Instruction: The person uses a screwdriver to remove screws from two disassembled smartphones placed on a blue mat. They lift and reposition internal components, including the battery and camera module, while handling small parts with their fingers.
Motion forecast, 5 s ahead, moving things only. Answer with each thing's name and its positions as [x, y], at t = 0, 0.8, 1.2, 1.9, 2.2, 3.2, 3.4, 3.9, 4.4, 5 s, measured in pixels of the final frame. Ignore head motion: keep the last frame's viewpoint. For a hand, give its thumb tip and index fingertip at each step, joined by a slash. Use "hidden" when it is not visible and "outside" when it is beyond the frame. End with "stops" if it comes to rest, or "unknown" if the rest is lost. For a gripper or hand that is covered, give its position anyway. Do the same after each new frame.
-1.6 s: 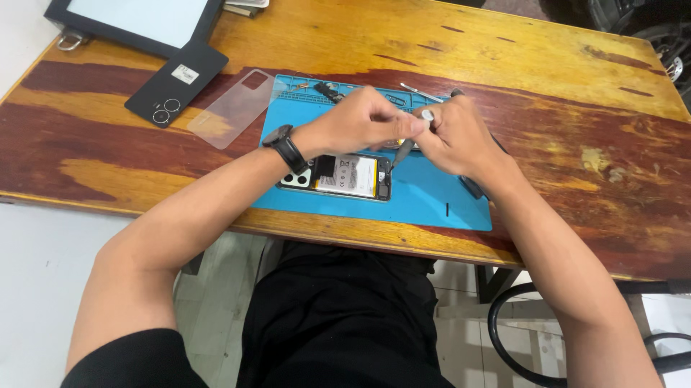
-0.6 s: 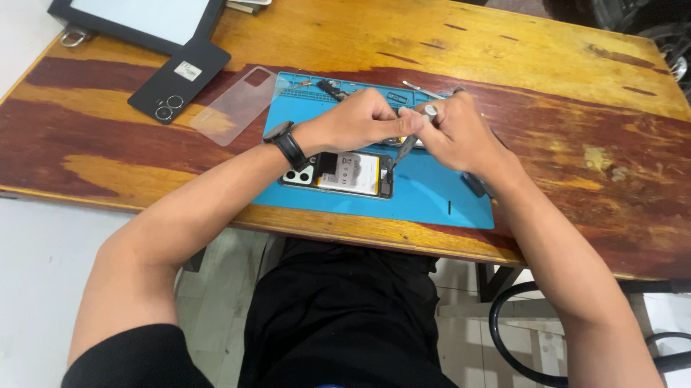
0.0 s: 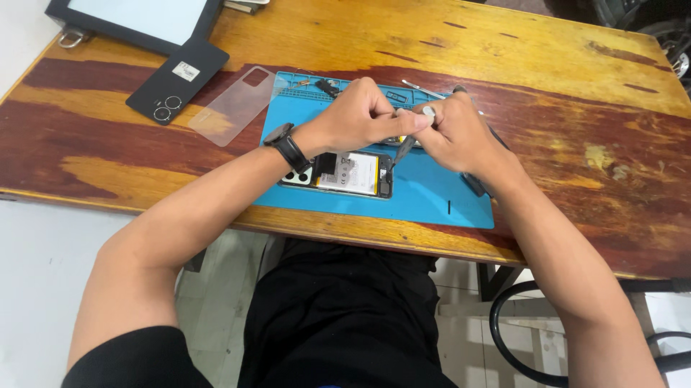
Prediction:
left hand: [419, 124]/[359, 134] [419, 134]/[389, 148] [419, 136]/[394, 149] [419, 135]/[397, 150] [418, 135]/[386, 152] [419, 136]/[379, 151] [418, 139]/[378, 150] [414, 135]/[374, 141] [422, 144]/[411, 140] [419, 142]/[371, 140]
right hand: [406, 120]/[435, 134] [407, 127]/[431, 144] [407, 128]/[437, 144] [405, 127]/[429, 144] [404, 125]/[439, 142] [407, 126]/[433, 142] [408, 130]/[416, 143] [404, 125]/[436, 140] [408, 125]/[432, 141] [408, 128]/[439, 141]

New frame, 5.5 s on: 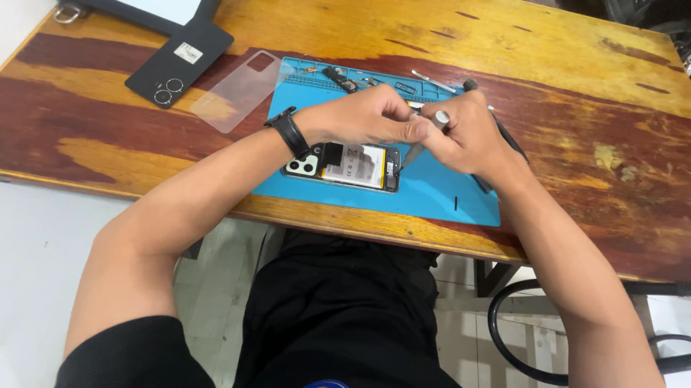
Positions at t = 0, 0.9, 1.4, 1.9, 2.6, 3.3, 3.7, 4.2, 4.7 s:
silver precision screwdriver: [421, 143] [448, 126] [446, 144] [453, 147] [442, 160] stops
opened smartphone with exposed battery: [342, 164] [347, 166] [388, 170] [388, 169] [380, 166] stops
pale square camera lens cover: [302, 165] [307, 166] [350, 174] [349, 174] [340, 173] [337, 168] [339, 168] stops
left hand: [421, 133]/[390, 149] [361, 194]/[379, 141] [408, 205]/[424, 146] [351, 197]/[368, 140] [346, 193]/[360, 137] [355, 194]/[358, 136] [423, 182]/[419, 154] [426, 188]/[422, 172] [428, 190]/[417, 162]
right hand: [414, 122]/[442, 139] [452, 98]/[479, 124] [448, 118]/[473, 128] [447, 126]/[472, 131] [441, 144]/[453, 141] [438, 138]/[455, 137] [435, 146]/[454, 144] [438, 146]/[463, 143] [441, 147]/[451, 149]

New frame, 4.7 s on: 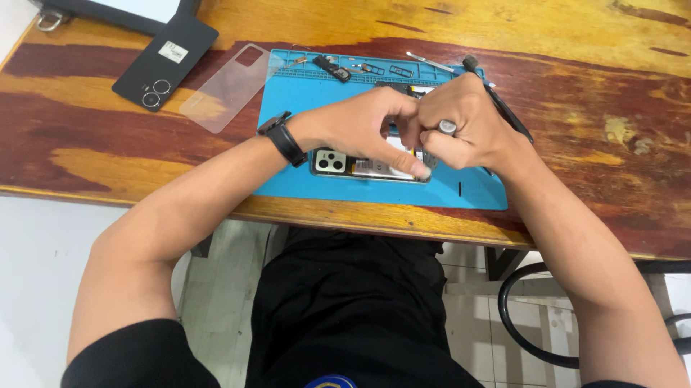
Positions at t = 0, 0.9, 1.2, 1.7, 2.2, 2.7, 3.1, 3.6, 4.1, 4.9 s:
silver precision screwdriver: [435, 149] [439, 147] [439, 148] [443, 143] [429, 118] [427, 114] [425, 112] [424, 113] [415, 114] [417, 112]
opened smartphone with exposed battery: [370, 157] [372, 158] [372, 158] [372, 158] [415, 168] stops
pale square camera lens cover: [330, 162] [331, 163] [331, 163] [331, 163] [376, 172] stops
left hand: [419, 179]/[409, 150] [392, 169]/[420, 142] [386, 168]/[420, 145] [334, 180]/[349, 115] [373, 191]/[383, 135] [397, 149]/[398, 137] [406, 140]/[400, 133] [404, 138]/[400, 131] [412, 122]/[382, 114] [419, 118]/[386, 113]
right hand: [432, 133]/[443, 135] [436, 128]/[455, 129] [436, 128]/[450, 131] [442, 120]/[468, 124] [427, 87]/[448, 108] [424, 84]/[439, 104] [424, 82]/[438, 101] [422, 82]/[438, 100] [410, 85]/[435, 111] [412, 89]/[442, 106]

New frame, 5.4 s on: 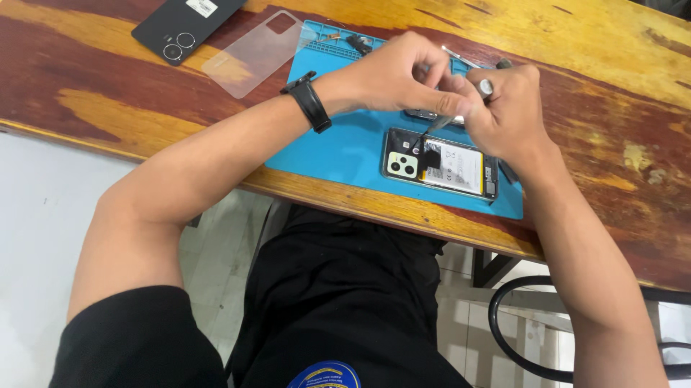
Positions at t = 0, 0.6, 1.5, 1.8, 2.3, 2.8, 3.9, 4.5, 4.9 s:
silver precision screwdriver: [455, 110] [454, 112] [448, 103] [447, 103] [437, 104] [437, 105] [424, 96] stops
left hand: [456, 113]/[411, 94] [454, 116]/[406, 92] [465, 110]/[419, 115] [462, 109]/[420, 117] [454, 117]/[442, 107] [451, 114]/[424, 113] [424, 94]/[418, 98] [417, 98]/[413, 104] [425, 93]/[422, 115]
right hand: [452, 84]/[475, 109] [453, 86]/[477, 114] [456, 67]/[460, 93] [453, 68]/[464, 98] [444, 73]/[466, 104] [444, 69]/[459, 97] [421, 69]/[434, 81] [419, 76]/[430, 86] [426, 71]/[437, 85]

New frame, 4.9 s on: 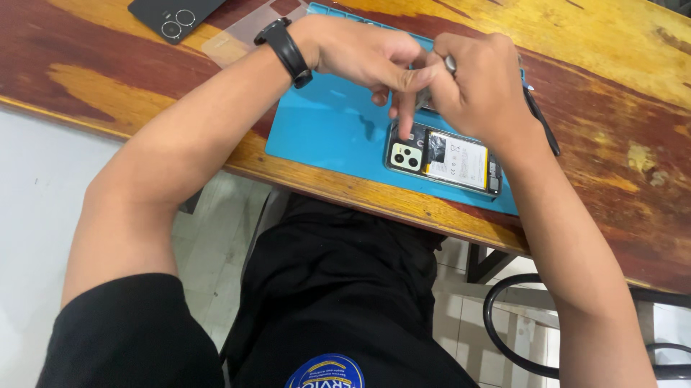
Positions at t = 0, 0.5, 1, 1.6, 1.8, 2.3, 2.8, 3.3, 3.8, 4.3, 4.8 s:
silver precision screwdriver: [428, 91] [430, 82] [426, 91] [429, 90] [427, 90] [434, 90] [433, 91] [433, 90] [443, 88] [455, 73] [462, 71]
pale square camera lens cover: [406, 156] [406, 156] [406, 156] [406, 156] [406, 156] [406, 156] [406, 156] [406, 156] [406, 156] [412, 173] [398, 154]
left hand: [433, 83]/[427, 107] [439, 62]/[392, 73] [429, 89]/[402, 77] [436, 93]/[396, 78] [425, 86]/[414, 104] [435, 84]/[420, 72] [437, 91]/[416, 89] [436, 87]/[390, 64] [436, 109]/[388, 101] [401, 200]/[414, 161] [394, 173]/[399, 146]
right hand: [434, 60]/[444, 76] [440, 47]/[444, 58] [422, 58]/[442, 75] [437, 59]/[447, 74] [434, 58]/[447, 80] [439, 60]/[450, 74] [439, 59]/[451, 79] [439, 56]/[452, 75] [446, 55]/[456, 72] [469, 43]/[476, 61] [479, 37]/[483, 56]

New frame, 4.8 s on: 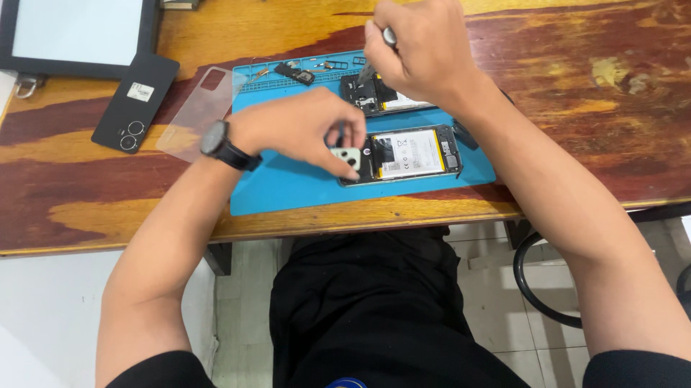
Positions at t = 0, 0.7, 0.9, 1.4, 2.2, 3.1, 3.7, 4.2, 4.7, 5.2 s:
silver precision screwdriver: [375, 61] [364, 112] [363, 113] [362, 112] [349, 122] [353, 113] [355, 119] stops
pale square camera lens cover: [345, 158] [316, 110] stops
left hand: [349, 178]/[350, 150] [340, 140]/[342, 122] [340, 141]/[339, 132] [344, 144]/[339, 131] [331, 145]/[340, 132] [349, 94]/[353, 94] [355, 107]/[316, 109] [352, 98]/[343, 112] [360, 104]/[318, 109] [361, 107]/[332, 114]
right hand: [375, 25]/[389, 41] [350, 87]/[369, 95] [352, 86]/[369, 94] [352, 87]/[372, 95] [329, 97]/[341, 102] [341, 85]/[358, 94] [343, 98]/[356, 99] [348, 95]/[354, 97] [352, 97]/[360, 99] [351, 99]/[362, 100]

